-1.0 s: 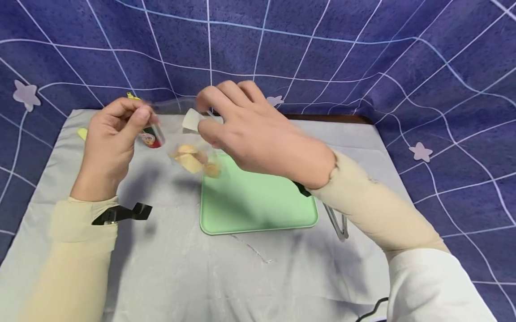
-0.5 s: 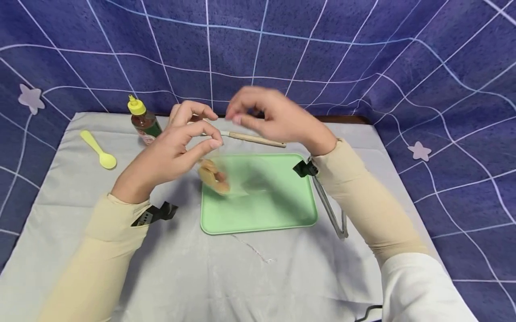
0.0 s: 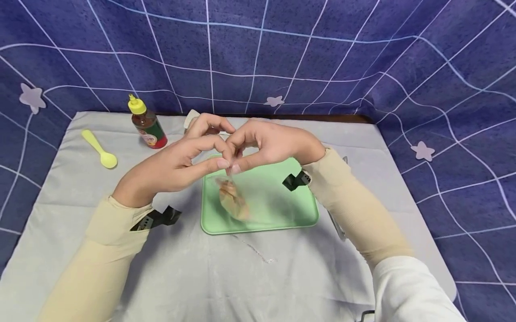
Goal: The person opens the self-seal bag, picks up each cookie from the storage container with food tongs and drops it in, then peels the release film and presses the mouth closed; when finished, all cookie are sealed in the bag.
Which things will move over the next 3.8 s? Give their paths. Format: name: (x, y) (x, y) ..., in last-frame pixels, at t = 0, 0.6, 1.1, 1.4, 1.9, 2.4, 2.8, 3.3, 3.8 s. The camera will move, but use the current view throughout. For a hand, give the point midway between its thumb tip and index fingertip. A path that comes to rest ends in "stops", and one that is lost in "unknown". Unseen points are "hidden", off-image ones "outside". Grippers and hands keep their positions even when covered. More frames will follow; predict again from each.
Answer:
clear self-seal bag with cookies: (231, 183) (243, 134) (240, 122) (227, 119) (228, 120) (229, 122) (231, 122) (233, 133) (233, 136)
left hand: (221, 167) (197, 136) (195, 134) (183, 116) (180, 108) (172, 105) (185, 110) stops
right hand: (225, 170) (242, 103) (255, 82) (261, 95) (266, 102) (273, 103) (265, 106) (265, 111) (269, 115)

